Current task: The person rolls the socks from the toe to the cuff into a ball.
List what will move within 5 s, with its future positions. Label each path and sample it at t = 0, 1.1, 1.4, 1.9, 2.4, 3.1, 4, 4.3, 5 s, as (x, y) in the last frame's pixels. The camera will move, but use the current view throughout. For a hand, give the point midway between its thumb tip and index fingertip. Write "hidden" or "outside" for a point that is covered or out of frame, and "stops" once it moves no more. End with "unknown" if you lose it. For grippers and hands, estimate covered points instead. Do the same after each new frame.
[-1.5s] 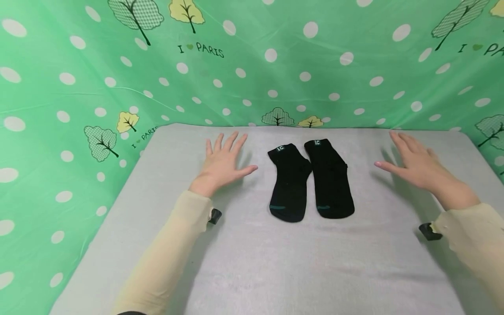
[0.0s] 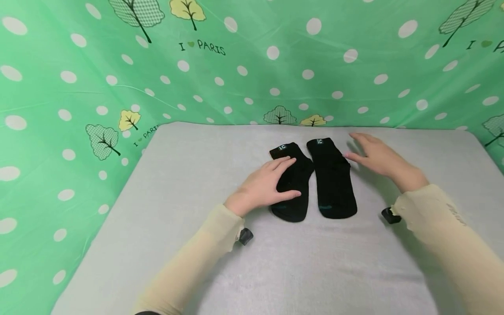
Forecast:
black ankle sock: (333, 178) (333, 177) (332, 177) (330, 171) (318, 161) (294, 178) stops
left hand: (295, 176) (322, 202) (323, 206) (321, 202) (316, 197) (282, 202) (273, 203) (271, 202) (274, 206)
right hand: (346, 143) (332, 147) (333, 145) (328, 142) (318, 132) (294, 147) (303, 155) (304, 161) (299, 197)

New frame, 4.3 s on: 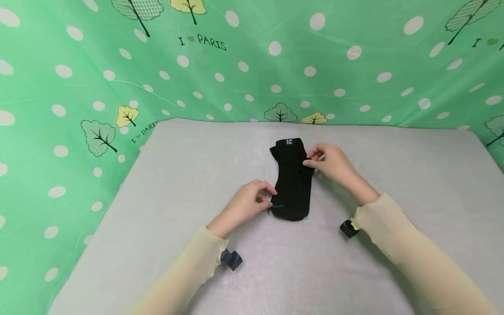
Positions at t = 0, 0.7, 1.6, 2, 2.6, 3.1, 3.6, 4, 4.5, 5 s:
right hand: (305, 160) (300, 197) (301, 215) (300, 217) (300, 212) (300, 208) (300, 204) (303, 202) (303, 205) (303, 208)

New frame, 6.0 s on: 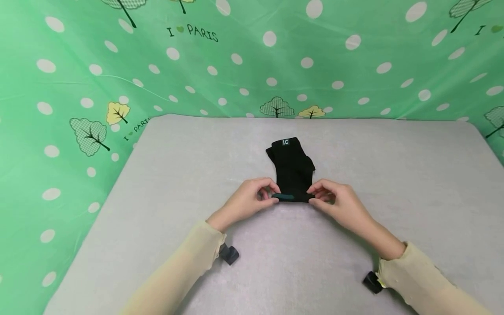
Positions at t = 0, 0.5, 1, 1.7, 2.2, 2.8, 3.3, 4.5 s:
left hand: (276, 199) (277, 194) (276, 192) (278, 190) (277, 190) (277, 184) (280, 184) (280, 175)
right hand: (308, 199) (309, 194) (308, 195) (306, 195) (304, 195) (308, 187) (307, 184) (303, 181)

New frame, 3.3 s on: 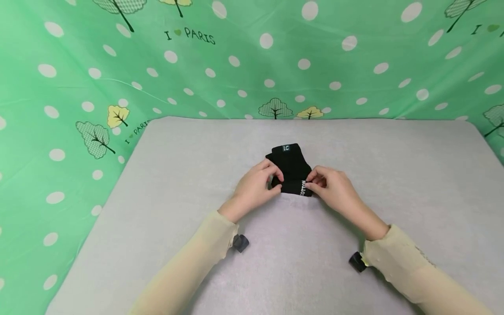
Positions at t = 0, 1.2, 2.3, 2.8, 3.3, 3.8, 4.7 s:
left hand: (278, 184) (278, 176) (273, 179) (273, 173) (271, 170) (271, 174) (274, 163)
right hand: (306, 185) (301, 182) (297, 180) (297, 173) (296, 178) (297, 176) (293, 169)

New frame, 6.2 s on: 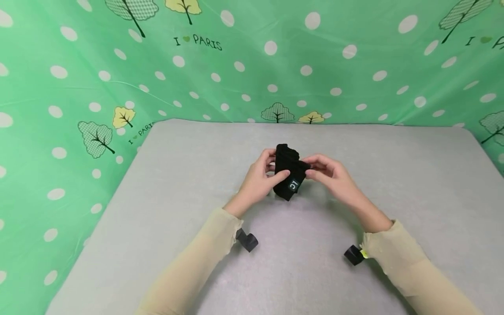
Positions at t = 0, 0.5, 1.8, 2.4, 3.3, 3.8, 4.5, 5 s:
black ankle sock: (289, 172) (290, 174) (304, 189) (301, 188) (287, 169) (282, 164) (277, 160) (281, 158)
black ankle sock: (289, 172) (290, 174) (304, 189) (301, 188) (287, 169) (282, 164) (277, 160) (281, 158)
left hand: (284, 162) (280, 168) (301, 188) (303, 182) (280, 155) (272, 150) (271, 153) (279, 156)

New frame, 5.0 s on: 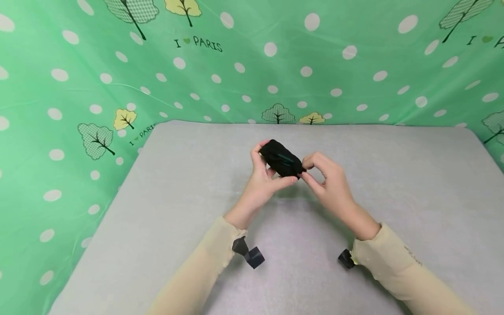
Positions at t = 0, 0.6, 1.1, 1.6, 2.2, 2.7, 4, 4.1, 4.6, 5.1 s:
black ankle sock: (281, 159) (273, 157) (281, 155) (286, 162) (284, 163) (279, 164) (284, 164) (284, 164) (280, 165) (294, 165)
black ankle sock: (281, 159) (273, 157) (281, 155) (286, 162) (284, 163) (279, 164) (284, 164) (284, 164) (280, 165) (294, 165)
right hand: (299, 172) (290, 181) (301, 169) (300, 164) (301, 168) (295, 177) (299, 176) (300, 176) (292, 190) (308, 176)

